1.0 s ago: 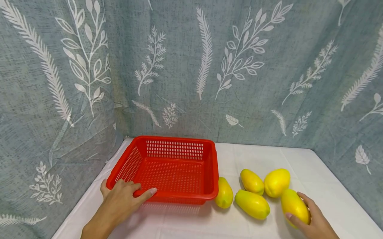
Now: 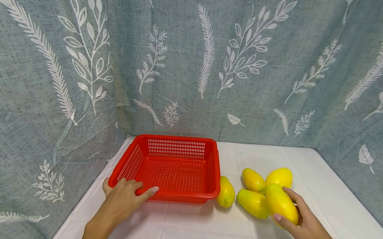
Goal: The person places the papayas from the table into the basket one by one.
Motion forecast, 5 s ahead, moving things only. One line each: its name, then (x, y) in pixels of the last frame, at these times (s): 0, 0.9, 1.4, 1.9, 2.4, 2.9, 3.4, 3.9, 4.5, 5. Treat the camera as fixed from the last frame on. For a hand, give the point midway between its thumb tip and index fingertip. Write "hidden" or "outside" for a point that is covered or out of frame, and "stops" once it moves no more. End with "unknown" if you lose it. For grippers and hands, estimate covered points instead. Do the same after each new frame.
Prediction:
yellow papaya: (282, 205) (258, 204) (247, 198) (234, 196) (223, 193) (212, 190) (204, 183) (193, 177) (183, 171) (174, 169)
right hand: (268, 195) (246, 195) (235, 189) (221, 187) (211, 185) (201, 180) (193, 175) (183, 169) (173, 163) (164, 162)

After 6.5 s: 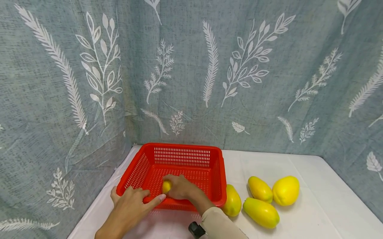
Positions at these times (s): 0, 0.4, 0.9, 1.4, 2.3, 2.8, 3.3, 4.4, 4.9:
right hand: (158, 185) (158, 186) (157, 185) (159, 178) (181, 177) (199, 179) (221, 185) (255, 202) (265, 204)

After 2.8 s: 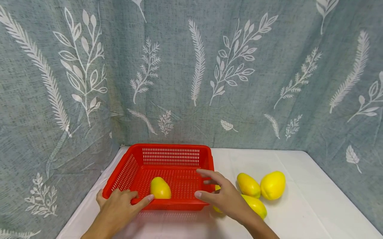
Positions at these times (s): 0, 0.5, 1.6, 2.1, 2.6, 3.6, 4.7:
right hand: (188, 178) (209, 183) (243, 197) (252, 200) (252, 201) (243, 201) (237, 200)

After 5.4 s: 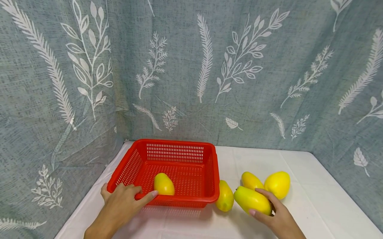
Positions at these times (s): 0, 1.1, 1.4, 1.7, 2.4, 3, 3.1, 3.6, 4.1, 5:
long yellow-green papaya: (253, 202) (231, 190) (222, 189) (213, 185) (197, 177) (186, 173) (185, 172) (182, 172) (180, 175) (174, 183)
right hand: (242, 195) (223, 185) (214, 183) (205, 179) (189, 172) (178, 169) (177, 169) (175, 168) (173, 170) (167, 180)

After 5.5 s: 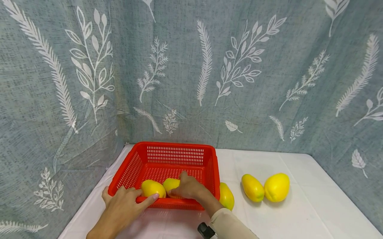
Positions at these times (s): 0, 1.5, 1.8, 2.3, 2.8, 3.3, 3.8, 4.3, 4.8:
right hand: (168, 185) (170, 176) (173, 175) (181, 175) (197, 178) (210, 182) (218, 188) (222, 191) (221, 192)

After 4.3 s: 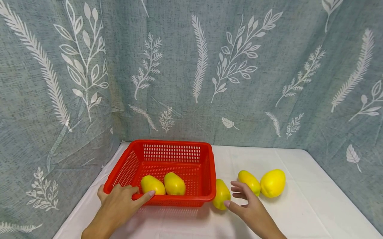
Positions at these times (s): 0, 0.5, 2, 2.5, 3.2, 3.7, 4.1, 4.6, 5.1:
yellow-green papaya: (221, 195) (221, 195) (220, 193) (220, 192) (222, 191) (227, 190) (231, 187) (233, 187) (230, 184)
right hand: (218, 188) (217, 189) (210, 188) (210, 188) (212, 188) (217, 186) (221, 183) (224, 183) (220, 180)

